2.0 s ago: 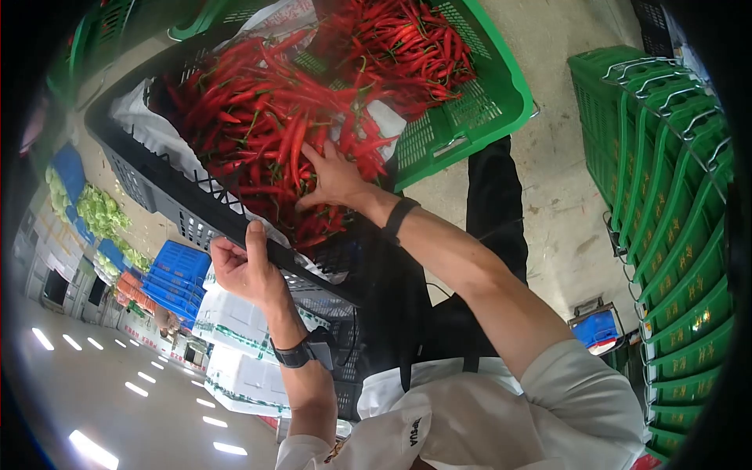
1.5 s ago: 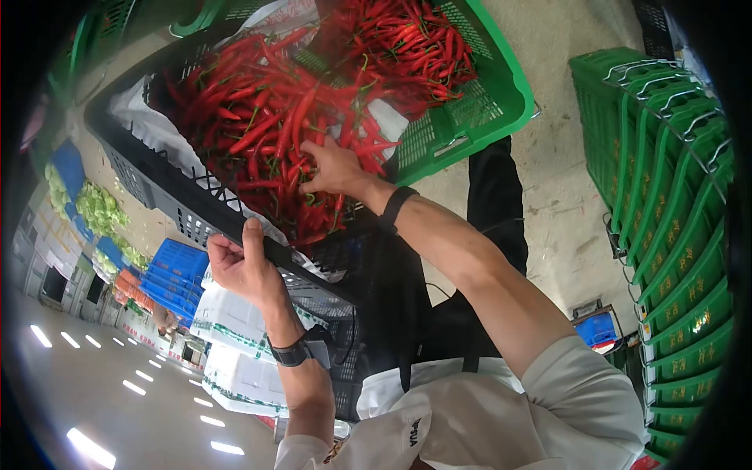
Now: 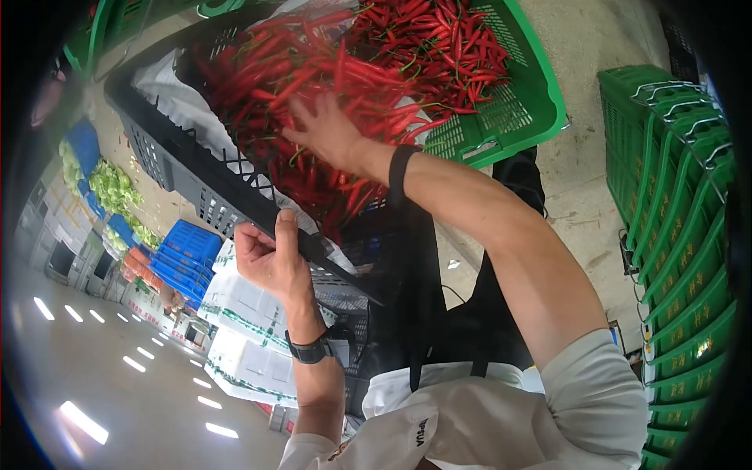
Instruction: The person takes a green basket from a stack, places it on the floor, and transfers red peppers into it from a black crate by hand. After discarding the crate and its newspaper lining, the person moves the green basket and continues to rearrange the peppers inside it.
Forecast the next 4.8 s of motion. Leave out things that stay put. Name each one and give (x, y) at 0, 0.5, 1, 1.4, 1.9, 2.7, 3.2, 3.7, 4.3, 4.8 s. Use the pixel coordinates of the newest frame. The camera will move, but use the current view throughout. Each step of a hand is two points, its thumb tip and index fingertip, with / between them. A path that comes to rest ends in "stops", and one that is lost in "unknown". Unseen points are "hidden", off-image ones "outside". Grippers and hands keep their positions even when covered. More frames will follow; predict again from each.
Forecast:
black plastic crate: (268, 159) (260, 165) (252, 165) (252, 159) (250, 162) (252, 171) (260, 169) (257, 170) (259, 154) (260, 158)
handful of red peppers: (311, 103) (447, 69) hidden hidden hidden hidden hidden hidden hidden hidden
handful of red peppers: hidden hidden (279, 121) (273, 133) (280, 128) (446, 76) hidden hidden hidden hidden
handful of red peppers: hidden hidden hidden hidden hidden hidden (339, 142) (393, 110) hidden hidden
handful of red peppers: hidden hidden hidden hidden hidden hidden hidden hidden (357, 143) (390, 110)
left hand: (289, 213)/(269, 234) (281, 215)/(267, 233) (281, 215)/(269, 234) (284, 211)/(271, 230) (271, 216)/(261, 238) (275, 212)/(265, 235) (271, 212)/(261, 236) (277, 205)/(267, 229) (282, 203)/(265, 236) (274, 207)/(262, 238)
right hand: (313, 149)/(284, 128) (464, 79)/(439, 57) (277, 183)/(255, 119) (256, 187)/(239, 148) (268, 174)/(249, 137) (442, 77)/(450, 51) (347, 170)/(327, 169) (421, 116)/(386, 99) (366, 169)/(351, 166) (395, 137)/(380, 128)

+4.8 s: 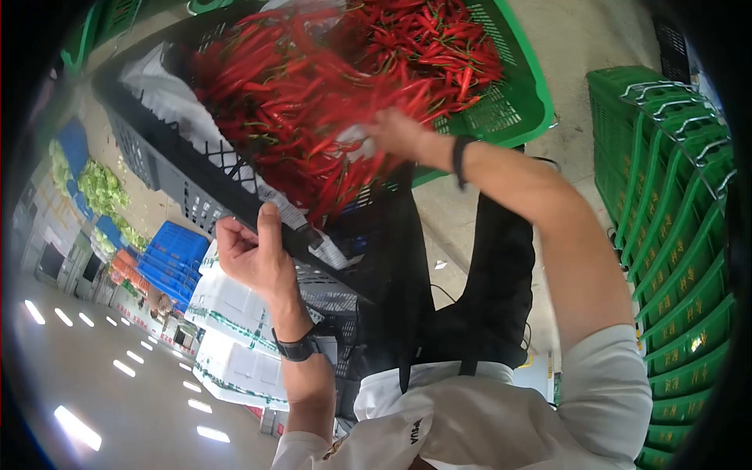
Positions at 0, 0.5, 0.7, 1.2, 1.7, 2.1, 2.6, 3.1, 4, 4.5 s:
black plastic crate: (253, 153) (244, 161) (239, 156) (233, 145) (232, 142) (224, 144) (224, 138) stops
handful of red peppers: hidden (304, 145) (288, 133) (296, 124) (321, 107) hidden hidden hidden hidden hidden
handful of red peppers: hidden hidden hidden hidden hidden (233, 63) (240, 55) (245, 59) (313, 44) hidden
right hand: (386, 138)/(372, 129) (308, 177)/(307, 127) (271, 167)/(302, 119) (269, 158)/(282, 129) (315, 113)/(304, 106) (265, 94)/(238, 66) (256, 105)/(216, 62) (270, 94)/(225, 68) (333, 57)/(309, 26) (253, 151)/(214, 103)

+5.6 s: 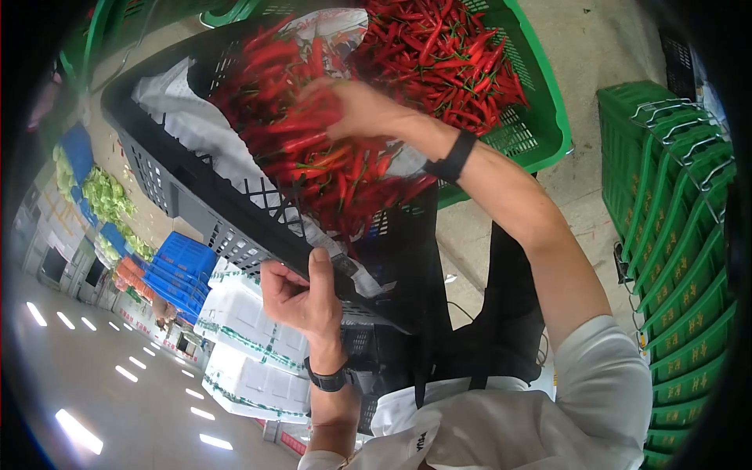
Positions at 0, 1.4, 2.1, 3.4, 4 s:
black plastic crate: (270, 179) (275, 178) (277, 175) (320, 158) (295, 179)
handful of red peppers: hidden (281, 128) (434, 43) hidden hidden
handful of red peppers: hidden hidden hidden (378, 115) (478, 64)
left hand: (314, 247)/(301, 274) (320, 243)/(306, 271) (350, 230)/(326, 263) (387, 192)/(362, 230) (317, 244)/(295, 275)
right hand: (328, 131)/(305, 98) (299, 162)/(262, 140) (450, 57)/(430, 16) (400, 137)/(368, 100) (477, 60)/(478, 26)

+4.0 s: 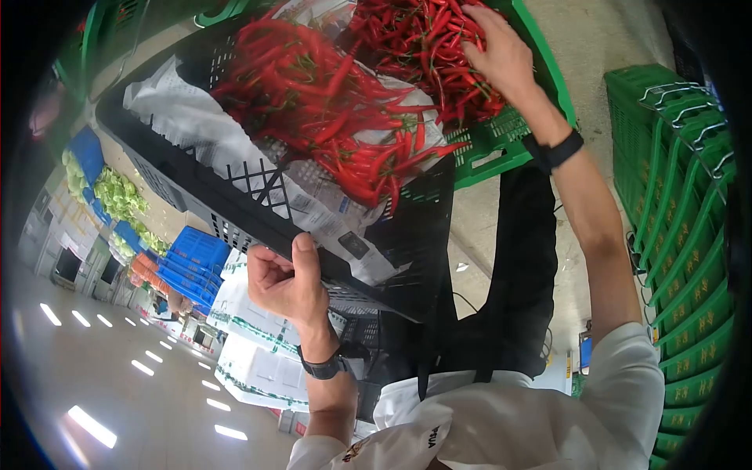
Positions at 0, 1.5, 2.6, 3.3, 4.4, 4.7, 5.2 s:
black plastic crate: (280, 167) (255, 163) (256, 158) (253, 160) (263, 156) (255, 156) (258, 160)
handful of red peppers: hidden (251, 73) (379, 28) (420, 15) hidden hidden hidden
handful of red peppers: hidden hidden hidden hidden (275, 48) (304, 39) (325, 20)
left hand: (302, 229)/(282, 260) (318, 246)/(299, 264) (316, 231)/(303, 263) (306, 240)/(299, 268) (319, 286)/(294, 262) (300, 243)/(298, 266) (303, 241)/(299, 265)
right hand: (467, 41)/(464, 6) (259, 107)/(222, 100) (411, 42)/(368, 16) (436, 27)/outside (291, 91)/(263, 72) (317, 65)/(304, 62) (339, 60)/(325, 44)

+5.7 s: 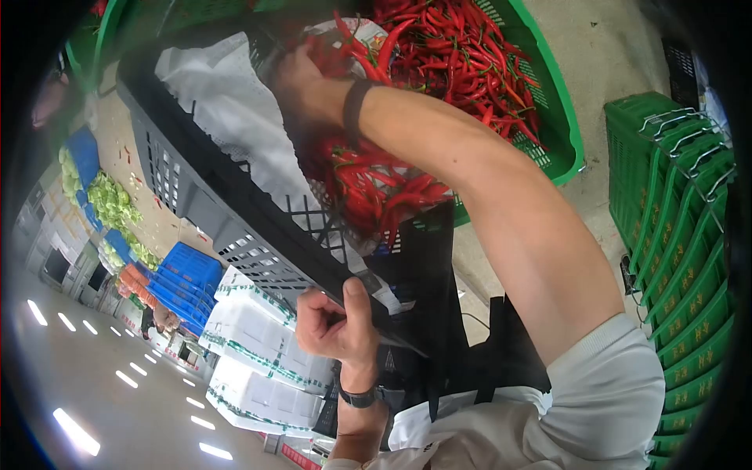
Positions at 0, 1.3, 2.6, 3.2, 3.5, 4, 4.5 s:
black plastic crate: (288, 186) (276, 180) (296, 191) (286, 192) (279, 189) (273, 192) (292, 186)
handful of red peppers: (308, 56) (326, 64) (353, 106) (406, 77) hidden hidden hidden
handful of red peppers: hidden hidden hidden (317, 55) (306, 54) (354, 48) hidden
handful of red peppers: hidden hidden hidden (377, 197) (377, 197) (377, 197) (369, 168)
left hand: (352, 303)/(338, 306) (358, 282)/(339, 302) (336, 274)/(329, 302) (345, 271)/(335, 295) (351, 272)/(338, 298) (351, 277)/(336, 301) (354, 265)/(343, 292)
right hand: (299, 108)/(288, 78) (270, 119)/(255, 107) (302, 162)/(280, 139) (440, 90)/(433, 83) (331, 70)/(316, 59) (369, 52)/(361, 43) (322, 176)/(315, 164)

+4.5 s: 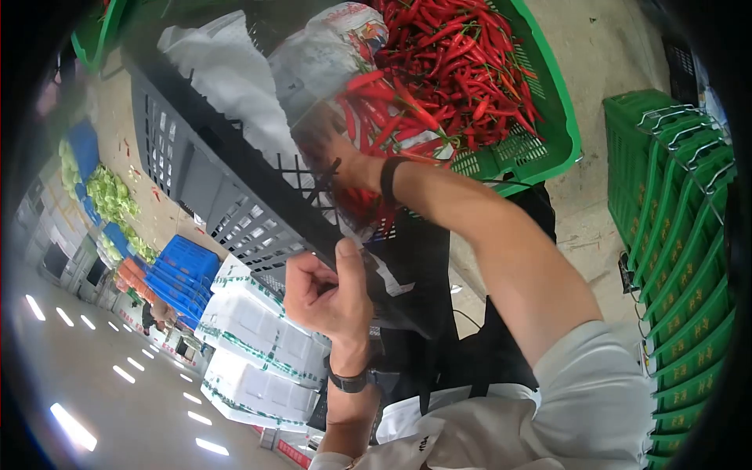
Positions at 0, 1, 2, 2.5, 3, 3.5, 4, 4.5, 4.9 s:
black plastic crate: (284, 159) (301, 168) (300, 193) (300, 186) (278, 179) (271, 177) (261, 181) (245, 176) (265, 176)
newspaper lining sheet: (341, 80) (389, 96) (628, 181) (336, 172) (329, 170) (319, 191) stops
handful of red peppers: (364, 153) (407, 162) hidden hidden hidden hidden hidden hidden hidden
few leftover red peppers: hidden hidden (375, 101) (375, 101) (375, 101) (375, 101) (313, 123) (290, 69) (255, 137)
left hand: (344, 238)/(332, 267) (334, 243)/(325, 271) (320, 249)/(313, 271) (303, 262)/(299, 286) (304, 266)/(297, 289) (308, 265)/(302, 289) (311, 265)/(300, 285) (321, 264)/(306, 291) (308, 264)/(298, 290)
right hand: (318, 162)/(312, 150) (394, 133)/(400, 102) (507, 94)/(479, 66) (337, 236)/(325, 228) (314, 120)/(304, 101) (308, 140)/(312, 128) (325, 126)/(330, 121) (289, 66)/(292, 58) (291, 138)/(308, 145)

